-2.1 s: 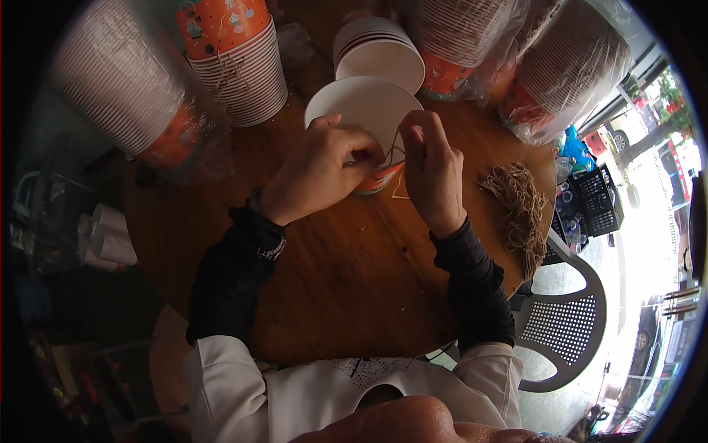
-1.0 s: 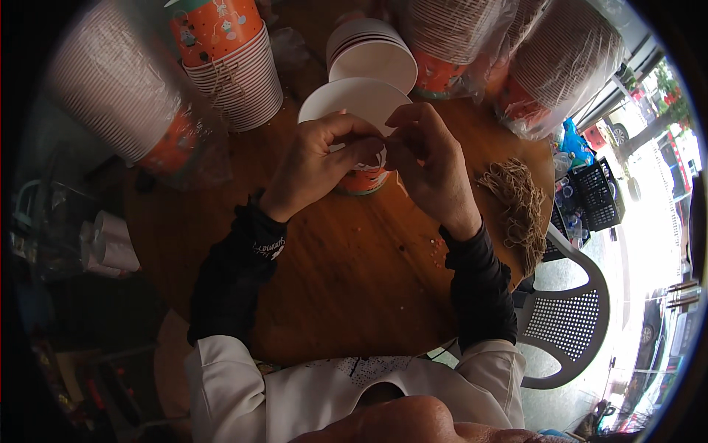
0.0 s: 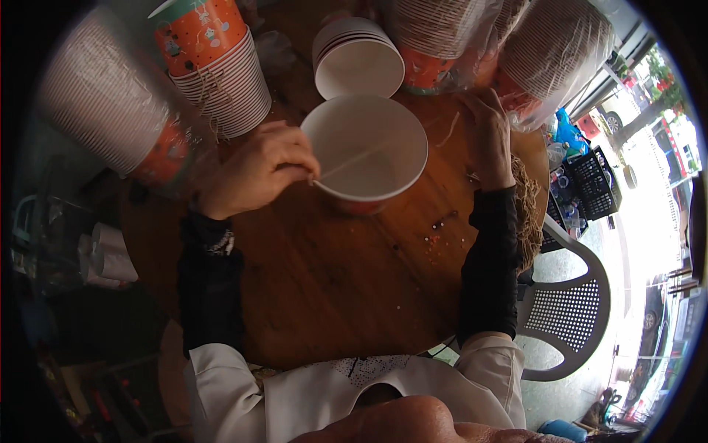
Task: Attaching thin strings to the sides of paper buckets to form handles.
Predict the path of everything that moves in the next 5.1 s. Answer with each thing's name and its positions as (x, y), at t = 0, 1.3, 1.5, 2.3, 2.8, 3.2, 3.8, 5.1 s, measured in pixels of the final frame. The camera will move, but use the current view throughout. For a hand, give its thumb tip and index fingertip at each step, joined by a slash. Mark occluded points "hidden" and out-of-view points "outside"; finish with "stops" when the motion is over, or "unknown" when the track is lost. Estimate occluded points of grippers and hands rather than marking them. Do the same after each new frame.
orange paper bucket: (364, 153) (332, 165) (336, 166) (337, 167) (337, 150) (353, 139) (348, 131) (351, 139)
thin twine string: (371, 152) (367, 193) (365, 190) (361, 184) (437, 119) (416, 144) (397, 160) (373, 169)
left hand: (313, 170)/(315, 167) (360, 167)/(356, 161) (357, 161)/(352, 157) (343, 137)/(335, 141) (394, 190)/(384, 155) (323, 171)/(337, 160) (305, 163)/(324, 148) (367, 176)/(372, 164)
right hand: (463, 103)/(460, 92) (387, 178)/(380, 129) (361, 174)/(358, 147) (374, 152)/(368, 146) (444, 131)/(439, 131) (431, 151)/(427, 150) (411, 175)/(410, 175) (352, 240)/(350, 239)

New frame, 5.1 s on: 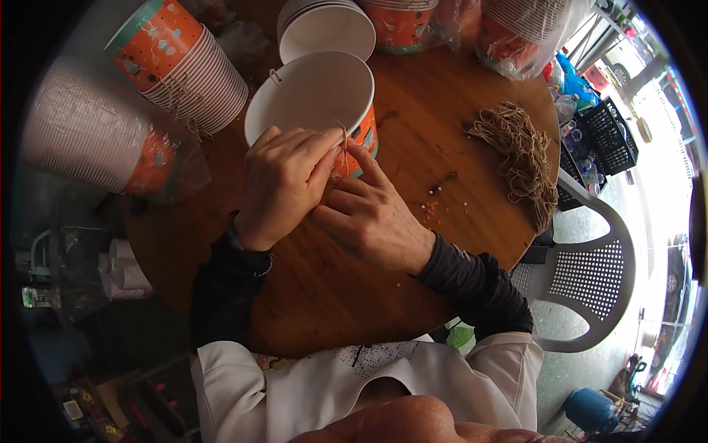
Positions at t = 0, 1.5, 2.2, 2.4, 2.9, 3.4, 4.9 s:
orange paper bucket: (313, 111) (302, 110) (301, 114) (301, 114) (303, 115) (302, 114) (291, 131)
thin twine string: (343, 138) (313, 115) (324, 114) (325, 115) (324, 116) (324, 114) (327, 127)
left hand: (336, 146)/(339, 133) (328, 149)/(328, 138) (334, 148)/(341, 124) (332, 148)/(340, 124) (337, 149)/(338, 140) (344, 149)/(330, 147) (313, 125)/(329, 112)
right hand: (333, 217)/(329, 217) (353, 180)/(354, 171) (361, 157)/(368, 151) (361, 155)/(368, 150) (353, 154)/(361, 148) (354, 158)/(361, 147) (341, 100)/(328, 112)

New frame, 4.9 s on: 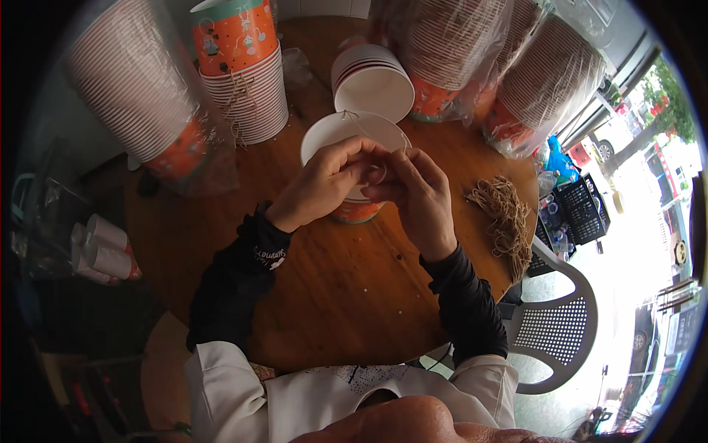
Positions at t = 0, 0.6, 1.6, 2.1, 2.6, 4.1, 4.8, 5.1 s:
orange paper bucket: (354, 164) (350, 170) (345, 156) (359, 170) (359, 166) (370, 159) (364, 177) (368, 174)
thin twine string: (384, 169) (373, 164) (366, 147) (371, 154) (375, 156) (375, 156) (376, 161) (398, 162)
left hand: (373, 165)/(386, 158) (374, 176)/(382, 158) (358, 147)/(367, 151) (367, 158)/(371, 159) (365, 158)/(367, 150) (351, 158)/(358, 152) (372, 163)/(373, 158) (369, 197)/(363, 191)
right hand: (403, 152)/(388, 158) (393, 165)/(391, 162) (374, 167)/(370, 155) (379, 165)/(376, 157) (381, 165)/(383, 159) (395, 149)/(392, 147) (389, 167)/(389, 147) (430, 140)/(427, 131)

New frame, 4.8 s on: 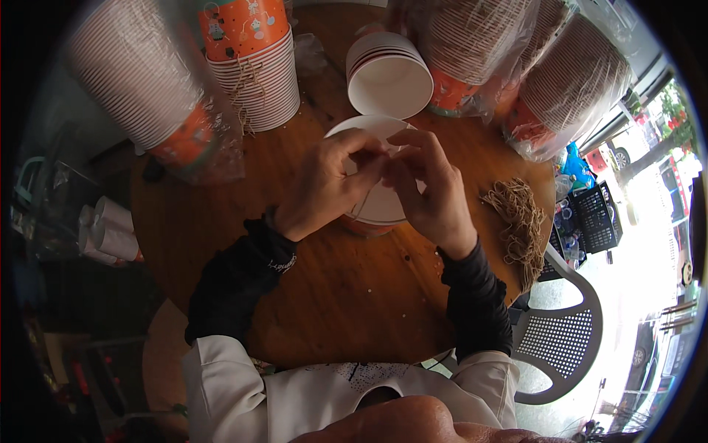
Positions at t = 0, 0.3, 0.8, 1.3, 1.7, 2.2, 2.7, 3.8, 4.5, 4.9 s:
orange paper bucket: (374, 174) (379, 170) (382, 148) (305, 11) outside (254, 8) (243, 12) stops
thin twine string: (387, 157) (412, 159) (409, 164) hidden hidden hidden hidden hidden hidden hidden
left hand: (384, 160)/(384, 154) (379, 196)/(373, 189) (368, 183)/(368, 183) (233, 44)/(238, 42) (218, 22)/(227, 28) outside (336, 112)/(339, 100) (366, 153)/(369, 149) (348, 94)/(338, 91) (352, 100)/(343, 94)
right hand: (401, 164)/(403, 143) (447, 137)/(445, 128) (443, 152)/(442, 143) (428, 184)/(424, 162) (416, 186)/(411, 172) (421, 182)/(416, 173) (501, 173)/(502, 168) (501, 196)/(503, 196) (507, 187)/(509, 187) (490, 191)/(491, 188)

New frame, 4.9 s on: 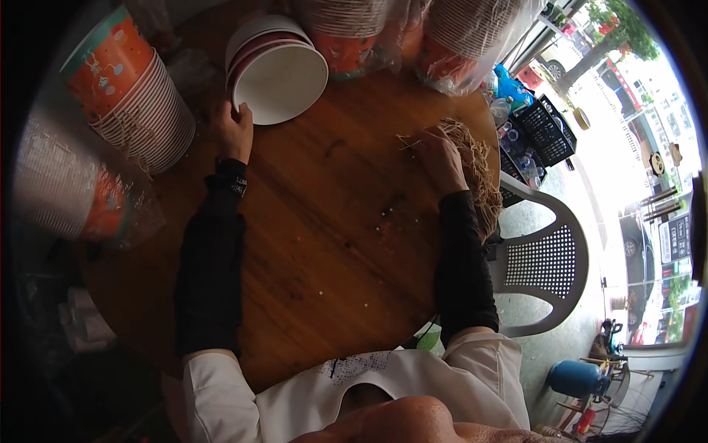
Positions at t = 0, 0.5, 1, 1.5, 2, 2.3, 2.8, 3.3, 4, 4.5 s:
orange paper bucket: (280, 83) (279, 85) (273, 99) (265, 135) (286, 132) (315, 131) (311, 134) (309, 135) (321, 135) (311, 134)
thin twine string: hidden hidden (415, 146) (405, 164) (398, 178) (396, 177) (390, 172) (392, 172) (387, 169) (388, 167)
left hand: (245, 101)/(234, 98) (240, 98)/(226, 88) (230, 120)/(225, 104) (220, 165)/(210, 153) (317, 188)/(304, 165) (319, 190)/(315, 170) (328, 198)/(317, 169) (330, 199)/(317, 166) (330, 197)/(330, 181) (322, 180)/(324, 172)
right hand: (420, 141)/(421, 139) (414, 145)/(413, 142) (420, 130)/(423, 131) (374, 157)/(373, 162) (345, 164)/(339, 166) (342, 172)/(337, 172) (345, 180)/(346, 174) (345, 184)/(347, 178) (342, 183)/(344, 176) (345, 178)/(346, 170)

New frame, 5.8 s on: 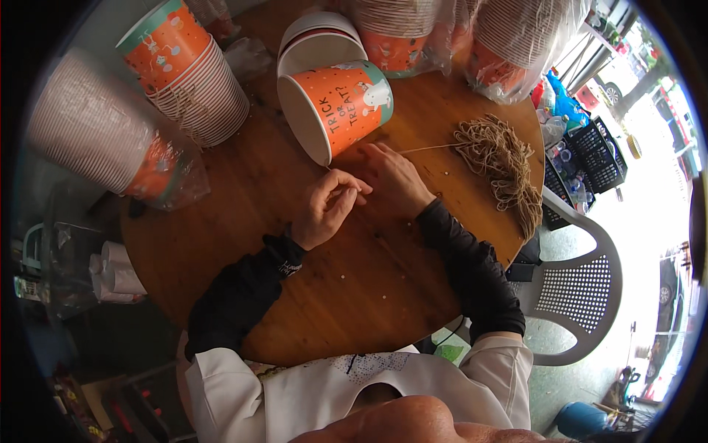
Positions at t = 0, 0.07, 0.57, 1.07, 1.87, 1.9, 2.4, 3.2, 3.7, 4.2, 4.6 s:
thin twine string: (412, 151) (420, 162) (379, 146) (396, 163) (387, 151) (389, 151) (378, 168) (381, 161) (377, 161) (378, 167) (372, 172)
left hand: (357, 189)/(362, 190) (354, 181)/(359, 182) (368, 141)/(369, 135) (383, 161)/(382, 156) (369, 145)/(369, 146) (368, 145)/(368, 147) (376, 153)/(384, 152) (375, 152)/(378, 155) (374, 153)/(376, 151) (370, 153)/(375, 142) (367, 154)/(376, 143)
right hand: (368, 175)/(364, 158) (369, 183)/(366, 175) (394, 166)/(393, 159) (408, 139)/(406, 135) (404, 144)/(406, 143) (405, 143)/(407, 142) (389, 155)/(386, 148) (388, 153)/(386, 145) (382, 161)/(386, 154) stops

